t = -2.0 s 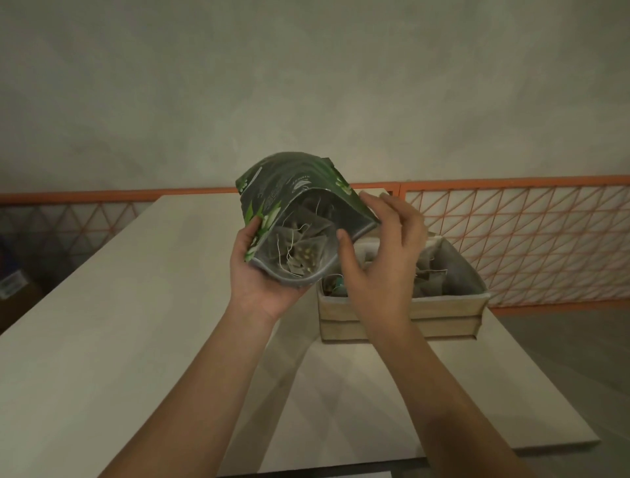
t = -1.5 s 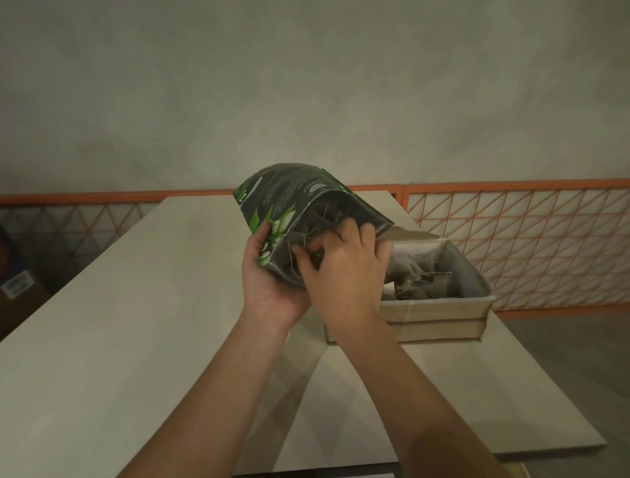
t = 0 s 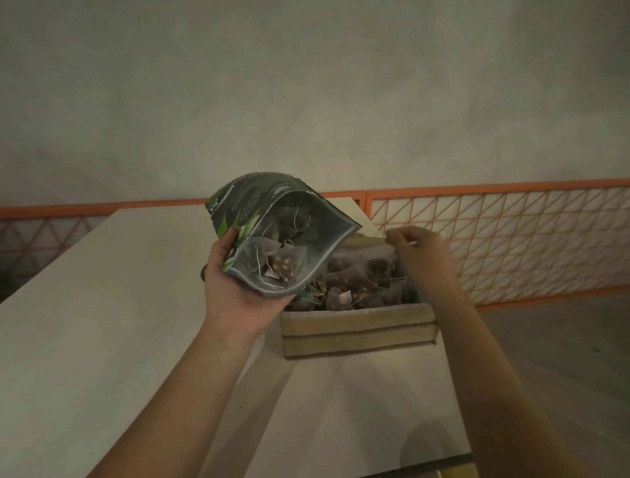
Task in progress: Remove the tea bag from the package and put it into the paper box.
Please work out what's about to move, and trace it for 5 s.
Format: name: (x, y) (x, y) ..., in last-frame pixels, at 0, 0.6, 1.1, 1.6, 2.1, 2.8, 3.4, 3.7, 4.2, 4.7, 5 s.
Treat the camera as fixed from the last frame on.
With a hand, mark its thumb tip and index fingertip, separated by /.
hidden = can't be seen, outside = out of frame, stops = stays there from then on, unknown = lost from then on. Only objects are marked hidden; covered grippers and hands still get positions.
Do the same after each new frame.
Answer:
green tea pouch: (279, 230) (269, 230) (266, 232) (265, 231) (283, 231) (269, 230) (270, 228) (271, 230) (278, 230) stops
pyramid tea bag: (285, 265) (281, 265) (281, 270) (329, 212) (405, 278) hidden hidden hidden hidden hidden hidden
pyramid tea bag: (256, 255) (252, 258) (251, 263) (262, 258) (278, 259) (263, 259) (269, 268) (313, 247) (398, 270) (398, 283) hidden
left hand: (245, 225)/(278, 216) (233, 228)/(274, 220) (231, 230)/(272, 222) (236, 228)/(276, 221) (251, 228)/(285, 216) (234, 228)/(272, 218) (236, 231)/(273, 222) (237, 229)/(274, 217) (250, 227)/(286, 216) stops
right hand: (392, 231)/(387, 233) (302, 257)/(300, 248) (286, 274)/(296, 270) (351, 209)/(350, 213) (406, 278)/(412, 274) (368, 272)/(369, 278) (279, 276)/(284, 274) (322, 251)/(328, 251) (415, 262)/(407, 255) (393, 268)/(390, 273) (322, 255)/(323, 247)

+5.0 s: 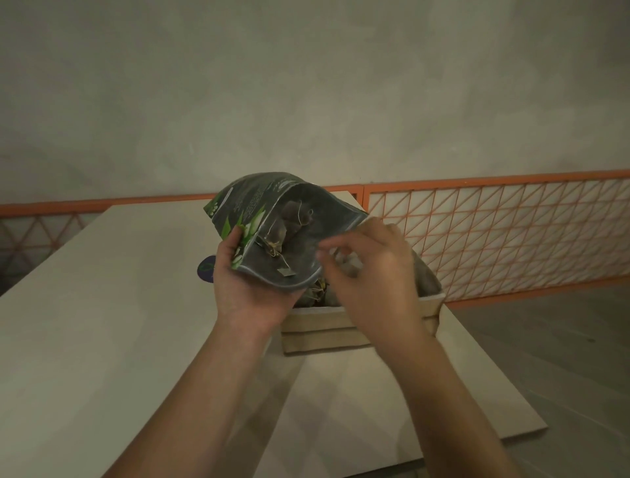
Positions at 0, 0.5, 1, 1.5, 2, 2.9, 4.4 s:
green tea pouch: (280, 227) (271, 225) (265, 227) (264, 226) (271, 225) (279, 224) (267, 229)
pyramid tea bag: (274, 236) (267, 241) (321, 258) (356, 268) (354, 274) hidden hidden
pyramid tea bag: hidden hidden (265, 240) (256, 238) (264, 237) (276, 245) (345, 231)
left hand: (246, 225)/(286, 216) (235, 225)/(276, 215) (241, 224)/(281, 215) (234, 225)/(271, 213) (240, 224)/(276, 212) (246, 228)/(285, 218) (237, 228)/(273, 217)
right hand: (321, 250)/(322, 242) (286, 241)/(285, 240) (329, 189)/(325, 189) (390, 210)/(386, 212) (392, 241)/(390, 233) (285, 240)/(291, 238) (355, 210)/(357, 206)

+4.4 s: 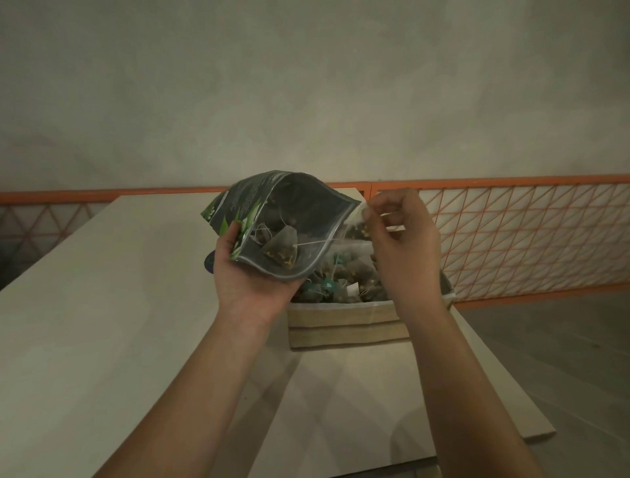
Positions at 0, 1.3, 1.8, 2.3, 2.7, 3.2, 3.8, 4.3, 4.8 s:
green tea pouch: (278, 223) (268, 218) (269, 219) (265, 220) (267, 217) (280, 202) (280, 203) (279, 208) (277, 220)
pyramid tea bag: (358, 227) (371, 249) (361, 262) hidden hidden hidden hidden hidden hidden
pyramid tea bag: hidden (257, 235) (258, 237) (255, 238) (255, 235) (269, 233) (275, 249) (288, 253) (342, 236)
pyramid tea bag: hidden hidden hidden hidden hidden hidden hidden (267, 234) (278, 250)
left hand: (248, 221)/(284, 212) (238, 219)/(275, 207) (239, 220)/(280, 207) (234, 220)/(275, 206) (235, 216)/(278, 204) (240, 211)/(282, 201) (243, 212)/(282, 199) (241, 217)/(275, 208) (248, 218)/(285, 208)
right hand: (368, 206)/(371, 202) (390, 213)/(387, 215) (345, 255)/(345, 254) (343, 257)/(345, 242) (342, 241)/(334, 239) (350, 208)/(342, 187) (317, 237)/(350, 209) (290, 264)/(299, 257) (327, 233)/(331, 223)

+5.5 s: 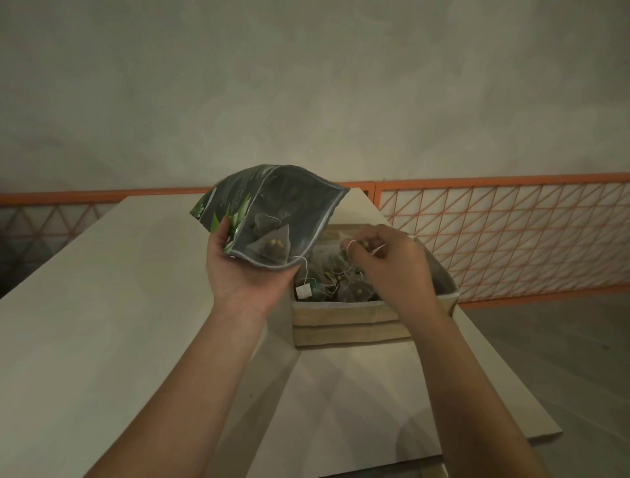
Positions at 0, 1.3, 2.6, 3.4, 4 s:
green tea pouch: (268, 214) (274, 214) (283, 211) (291, 199) (283, 208)
pyramid tea bag: (272, 244) (283, 252) (337, 281) stops
pyramid tea bag: (266, 224) (272, 226) (281, 224) (296, 237) (326, 256)
pyramid tea bag: hidden hidden (299, 207) (297, 203) (285, 230)
left hand: (240, 215)/(273, 201) (240, 216)/(282, 201) (250, 214)/(287, 200) (251, 208)/(290, 198) (248, 218)/(283, 206)
right hand: (347, 240)/(349, 239) (287, 256)/(291, 251) (363, 229)/(368, 219) (316, 235)/(343, 226) (315, 251)/(315, 248)

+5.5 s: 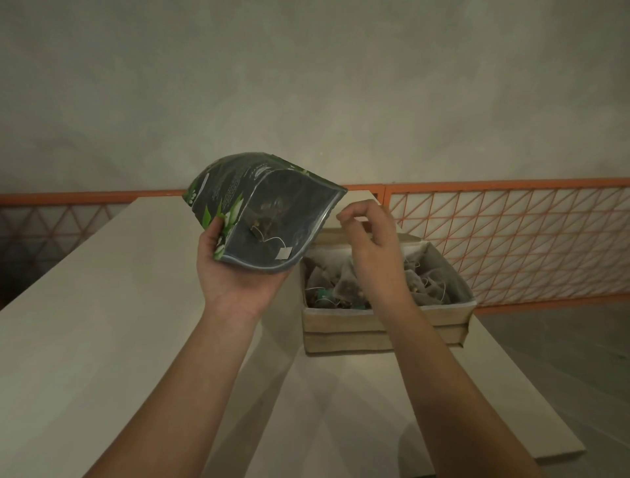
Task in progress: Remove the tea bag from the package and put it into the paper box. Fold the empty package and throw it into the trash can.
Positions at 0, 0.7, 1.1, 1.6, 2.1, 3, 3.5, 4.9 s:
green tea pouch: (263, 209) (275, 203) (268, 213) (260, 216) (259, 215) (250, 223) (251, 230) (182, 228)
pyramid tea bag: (262, 227) (275, 229) (272, 240) (357, 244) hidden hidden hidden hidden
left hand: (232, 216)/(265, 199) (240, 219)/(275, 205) (239, 222)/(278, 206) (232, 225)/(267, 209) (229, 225)/(263, 208) (214, 228)/(248, 214) (184, 238)/(190, 233) (89, 233)/(127, 245)
right hand: (345, 219)/(337, 216) (287, 245)/(289, 229) (319, 219)/(317, 216) (381, 181)/(376, 186) (342, 243)/(342, 229) (334, 223)/(321, 172) (323, 211)/(315, 197) (260, 230)/(249, 245)

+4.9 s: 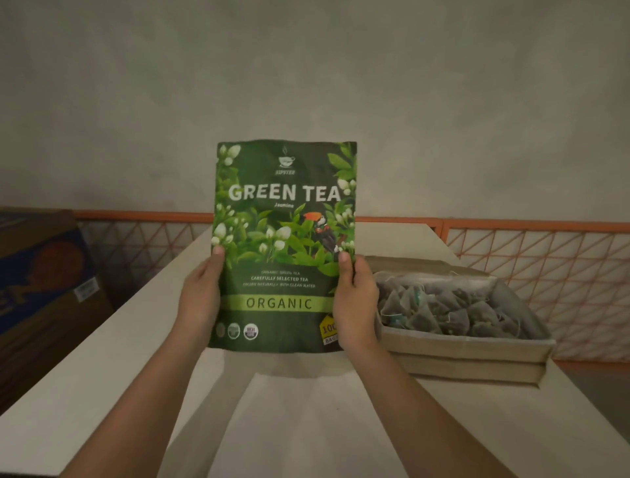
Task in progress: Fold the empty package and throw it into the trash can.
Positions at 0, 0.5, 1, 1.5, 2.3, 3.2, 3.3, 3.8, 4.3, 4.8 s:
green tea pouch: (283, 246) (267, 234) (278, 238) (272, 250) (275, 251) (282, 238) (281, 231) (275, 179) (267, 168) (317, 162)
left hand: (217, 245)/(240, 257) (198, 255)/(212, 262) (218, 256)/(224, 256) (219, 245)/(231, 252) (220, 260)/(219, 247) (267, 236)/(265, 227) (266, 230)/(261, 221) (242, 171)/(260, 181) (250, 147)/(265, 169) (318, 169)/(297, 174)
right hand: (347, 253)/(334, 265) (340, 265)/(332, 285) (329, 237)/(329, 232) (332, 239)/(324, 246) (345, 228)/(324, 239) (284, 219)/(299, 214) (294, 211)/(301, 213) (314, 181)/(303, 182) (305, 149)/(297, 141) (342, 132)/(340, 159)

